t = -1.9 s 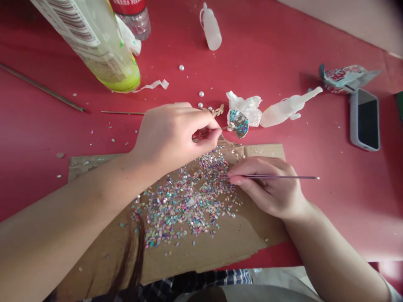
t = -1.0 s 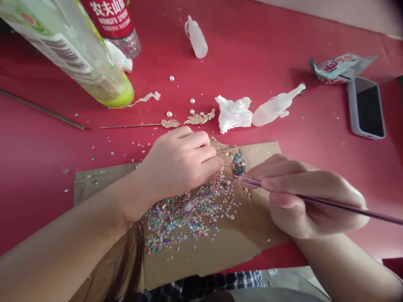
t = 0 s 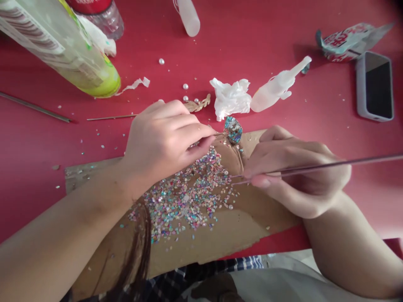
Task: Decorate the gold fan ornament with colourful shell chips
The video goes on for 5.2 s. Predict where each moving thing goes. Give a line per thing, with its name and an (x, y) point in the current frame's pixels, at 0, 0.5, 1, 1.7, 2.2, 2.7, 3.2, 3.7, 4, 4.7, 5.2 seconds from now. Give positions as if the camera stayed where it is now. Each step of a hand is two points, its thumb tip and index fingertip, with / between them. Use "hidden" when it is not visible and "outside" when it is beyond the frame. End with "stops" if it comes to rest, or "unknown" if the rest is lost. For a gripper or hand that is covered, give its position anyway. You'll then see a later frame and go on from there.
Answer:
gold fan ornament with shell chips: (232, 130) (231, 127) (231, 127) (230, 128) (231, 130) (231, 128) (244, 161) (244, 157) (247, 158) (227, 146) (226, 149)
purple tweezers: (315, 169) (277, 157) (283, 161) (288, 180) (273, 189) (279, 191) (341, 197) (352, 187) (357, 190) (320, 164) (303, 165)
left hand: (210, 137)/(209, 138) (207, 134)/(206, 134) (207, 132)/(205, 134) (208, 131)/(206, 135) (207, 134)/(205, 138) (206, 133)/(204, 137) (222, 166)/(221, 159) (221, 168)/(222, 163) (219, 171)/(239, 165) (206, 150)/(209, 148) (206, 150)/(205, 153)
right hand: (248, 179)/(253, 186) (241, 171)/(245, 178) (242, 173)/(247, 179) (231, 191)/(241, 193) (222, 198)/(232, 200) (224, 199)/(233, 201) (268, 195)/(282, 203) (260, 181)/(270, 187) (260, 182)/(278, 189) (255, 162)/(265, 170) (245, 165)/(256, 173)

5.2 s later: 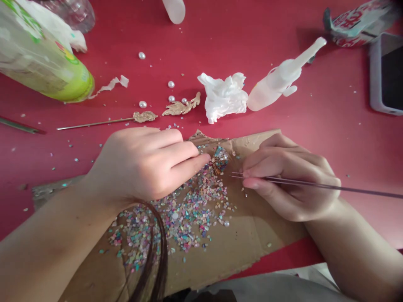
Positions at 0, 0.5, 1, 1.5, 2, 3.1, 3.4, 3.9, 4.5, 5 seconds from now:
gold fan ornament with shell chips: (220, 159) (219, 158) (219, 159) (219, 157) (219, 157) (219, 125) (206, 114) (212, 122) (216, 128) (215, 124)
purple tweezers: (315, 185) (309, 187) (308, 190) (312, 191) (310, 191) outside (385, 122) (300, 141) (308, 146) (275, 184)
left hand: (196, 162)/(196, 163) (194, 161)/(191, 165) (197, 162)/(194, 163) (197, 160)/(197, 163) (200, 161)/(196, 163) (194, 139)/(198, 138) (186, 131)/(187, 132) (191, 136)/(189, 140) (195, 140)/(192, 146) (194, 139)/(193, 145)
right hand: (241, 181)/(255, 190) (236, 182)/(249, 188) (238, 184)/(250, 189) (235, 183)/(249, 186) (236, 182)/(247, 189) (332, 111)/(315, 132) (324, 109)/(305, 131) (253, 146)/(242, 142) (263, 147)/(242, 144) (236, 199)/(223, 198)

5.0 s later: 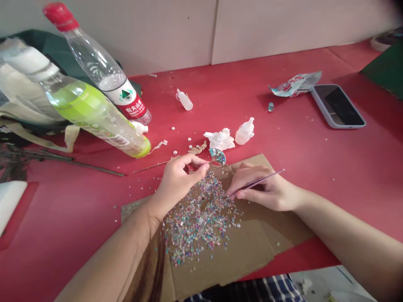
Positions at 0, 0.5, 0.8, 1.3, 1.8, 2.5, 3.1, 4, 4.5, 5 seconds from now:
purple tweezers: (253, 184) (255, 186) (250, 190) (250, 195) (243, 194) (225, 211) (222, 231) (221, 215) (220, 210) (219, 207)
right hand: (234, 195)/(228, 196) (229, 194)/(228, 194) (223, 196)/(224, 199) (221, 200)/(221, 203) (220, 202)/(216, 204) (200, 216)/(200, 218) (199, 227)/(194, 226) (196, 216)/(194, 215) stops

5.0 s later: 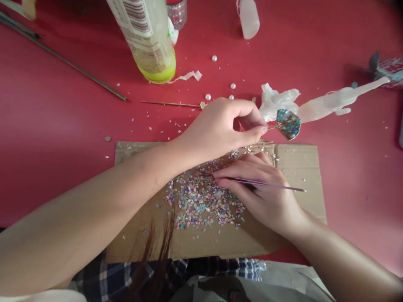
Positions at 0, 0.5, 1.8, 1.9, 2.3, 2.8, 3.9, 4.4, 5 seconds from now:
gold fan ornament with shell chips: (288, 124) (288, 124) (280, 138) (278, 146) (274, 147) (280, 144) (282, 146) stops
purple tweezers: (257, 183) (263, 181) (340, 227) hidden (309, 220) (327, 221) (257, 226) (254, 223) (271, 227)
left hand: (265, 129)/(260, 133) (265, 130)/(259, 133) (258, 139)/(256, 145) (255, 144)/(253, 150) (239, 149)/(245, 158) (257, 145)/(255, 151) stops
right hand: (217, 179)/(215, 180) (221, 177)/(217, 180) (266, 203)/(245, 201) (281, 194)/(266, 197) (260, 172)/(252, 174) (249, 200)/(247, 200) (210, 218)/(207, 218) (208, 217)/(207, 217) (217, 216)/(214, 215)

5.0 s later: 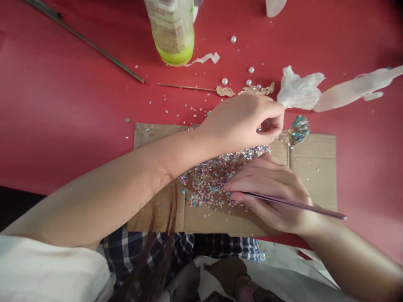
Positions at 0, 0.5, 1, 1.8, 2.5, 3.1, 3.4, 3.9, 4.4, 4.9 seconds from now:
gold fan ornament with shell chips: (299, 131) (291, 135) (283, 140) (284, 139) (284, 135) (286, 133) stops
purple tweezers: (283, 201) outside (383, 167) (366, 173) (365, 175) (354, 173) (323, 186) (340, 176) (330, 194) (341, 186)
left hand: (272, 129)/(272, 134) (268, 132)/(265, 136) (268, 136)/(261, 141) (270, 135)/(258, 139) (268, 132)/(261, 136) stops
right hand: (230, 192)/(227, 192) (336, 169)/(338, 170) (314, 157)/(310, 158) (300, 160)/(300, 160) (297, 165)/(294, 165) (289, 165)/(285, 163) (277, 173)/(271, 166) (286, 167)/(279, 165) (277, 181)/(271, 176) (284, 176)/(278, 175)

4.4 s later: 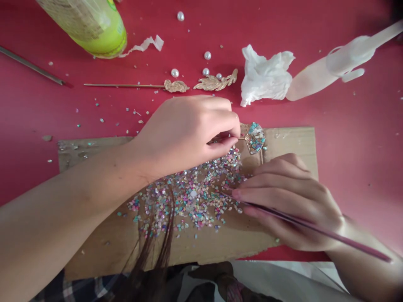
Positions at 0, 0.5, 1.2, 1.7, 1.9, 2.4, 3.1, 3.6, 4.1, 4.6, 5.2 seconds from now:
purple tweezers: (305, 224) (319, 212) (321, 212) (336, 200) (319, 214) (334, 207) (325, 216) (303, 211) (296, 226) (263, 257) (307, 251)
right hand: (245, 202)/(237, 197) (254, 194)/(246, 195) (257, 199)/(252, 199) (261, 195)/(257, 198) (257, 204)/(253, 203) (258, 194)/(255, 196) (252, 203)/(248, 203) (233, 197)/(229, 202) (230, 207)/(222, 209) (217, 226)/(207, 227) (230, 214)/(225, 221)

